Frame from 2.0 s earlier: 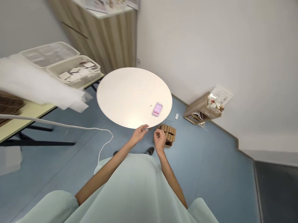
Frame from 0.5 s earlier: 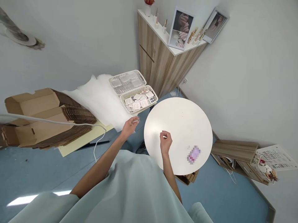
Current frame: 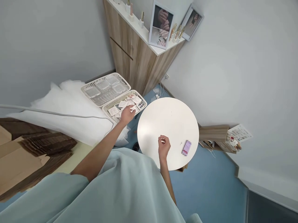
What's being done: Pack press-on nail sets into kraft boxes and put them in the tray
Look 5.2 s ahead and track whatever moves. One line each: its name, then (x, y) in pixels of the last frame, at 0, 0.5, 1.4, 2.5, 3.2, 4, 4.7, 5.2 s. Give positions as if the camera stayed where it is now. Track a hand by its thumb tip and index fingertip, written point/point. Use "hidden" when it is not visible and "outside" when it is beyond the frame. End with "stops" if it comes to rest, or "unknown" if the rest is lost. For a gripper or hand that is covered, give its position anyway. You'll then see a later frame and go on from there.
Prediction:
white card of pink press-on nails: hidden hidden (128, 109) (171, 143) (167, 140) (165, 142) stops
left hand: (134, 110)/(134, 106) (133, 103)/(135, 97) (132, 110)/(132, 107) (170, 143)/(166, 140) (167, 140)/(163, 136) (165, 144)/(164, 137) (162, 139)/(159, 136) (164, 140)/(161, 136)
right hand: (161, 137)/(160, 137) (154, 144)/(154, 145) (159, 138)/(157, 138) (176, 146)/(173, 144) (171, 146)/(169, 145) (164, 147)/(164, 147) (167, 145)/(166, 147) (167, 145)/(166, 148)

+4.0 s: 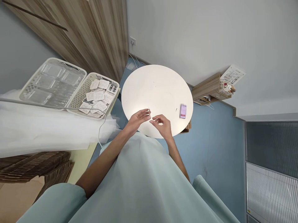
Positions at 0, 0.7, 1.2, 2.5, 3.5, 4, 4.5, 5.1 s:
white card of pink press-on nails: (150, 115) (149, 114) (150, 113) (149, 117) (158, 118) (156, 119) (148, 117) (136, 116)
left hand: (151, 116)/(150, 110) (147, 113)/(145, 112) (150, 113)/(146, 111) (145, 113)/(151, 114) (158, 116)/(158, 117) (158, 118)/(155, 122) (151, 113)/(150, 119) (133, 112)/(134, 113)
right hand: (151, 120)/(152, 119) (155, 117)/(156, 119) (155, 117)/(156, 120) (156, 113)/(155, 112) (168, 119)/(164, 120) (162, 120)/(162, 112) (154, 118)/(152, 114) (136, 118)/(138, 113)

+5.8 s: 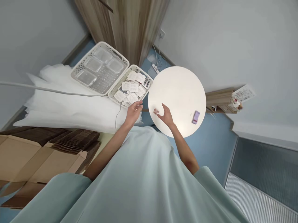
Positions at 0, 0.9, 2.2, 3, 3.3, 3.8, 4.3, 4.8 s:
clear hinged plastic case: hidden hidden (131, 69) (186, 117) (187, 120) (184, 124) (180, 124) (176, 126)
left hand: (144, 106)/(144, 102) (120, 72)/(112, 61) (130, 71)/(128, 68) (188, 118)/(183, 115) (189, 120)/(181, 115) (187, 122)/(184, 123) (185, 130)/(180, 114) (182, 132)/(178, 119)
right hand: (158, 114)/(160, 104) (152, 105)/(151, 106) (163, 111)/(161, 112) (187, 119)/(185, 116) (188, 122)/(187, 121) (182, 130)/(184, 119) (179, 131)/(179, 118) (176, 133)/(175, 119)

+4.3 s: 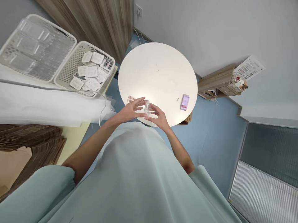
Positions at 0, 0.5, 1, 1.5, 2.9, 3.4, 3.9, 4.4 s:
white card of pink press-on nails: (131, 99) (131, 99) (131, 99) (131, 99) (133, 100) (135, 101) (159, 101) (155, 107)
clear hinged plastic case: (147, 109) (142, 112) (140, 113) (147, 108) (103, 108) (112, 105) (144, 105) (155, 106)
left hand: (148, 115)/(147, 97) (145, 118)/(146, 104) (142, 119)/(143, 105) (141, 118)/(144, 107) (100, 112)/(99, 103) (110, 109)/(107, 100) (141, 108)/(139, 99) (152, 112)/(150, 99)
right hand: (144, 118)/(148, 102) (140, 121)/(143, 105) (139, 122)/(141, 107) (151, 111)/(150, 109) (133, 103)/(136, 98) (138, 99)/(141, 99) (161, 102)/(164, 102) (158, 109)/(160, 106)

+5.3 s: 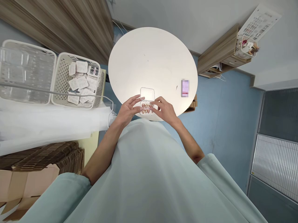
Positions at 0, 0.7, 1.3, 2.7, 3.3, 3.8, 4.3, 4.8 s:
white card of pink press-on nails: (147, 108) (143, 111) (142, 106) (134, 105) (133, 105) (127, 109) hidden hidden
clear hinged plastic case: (147, 102) (143, 104) (143, 106) (134, 105) (134, 105) (129, 108) hidden hidden
white foam wrapping sheet: hidden hidden hidden hidden hidden hidden (52, 124) (41, 125)
left hand: (145, 108)/(141, 95) (140, 111)/(138, 99) (137, 102)/(138, 96) (132, 108)/(130, 106) (133, 108)/(131, 106) (113, 119)/(113, 116) (84, 123)/(71, 122) (74, 125)/(77, 121)
right hand: (150, 106)/(150, 104) (149, 89)/(149, 93) (148, 112)/(149, 108) (137, 108)/(141, 112) (138, 108)/(138, 110) (132, 110)/(133, 110) (86, 121)/(89, 119) (82, 126)/(82, 126)

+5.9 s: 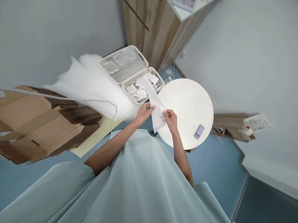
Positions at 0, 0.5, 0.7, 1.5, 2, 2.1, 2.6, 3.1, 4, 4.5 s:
white foam wrapping sheet: (155, 104) (180, 123) (188, 124) (185, 124) (184, 123) (185, 123) (184, 124) (185, 125) (180, 128) (181, 127)
left hand: (155, 105)/(153, 103) (177, 118)/(179, 114) (183, 122)/(183, 119) (186, 129)/(184, 127) (185, 129)/(182, 127) (186, 129)/(184, 126) (186, 124)/(183, 124) (186, 121)/(182, 122) (180, 125)/(179, 125) unknown
right hand: (163, 111)/(164, 113) (182, 130)/(179, 132) (192, 130)/(184, 133) (187, 127)/(184, 125) (185, 127)/(182, 124) (185, 126)/(182, 124) (182, 124)/(181, 124) (183, 123)/(182, 124) (182, 127)/(181, 128) (183, 126)/(181, 126)

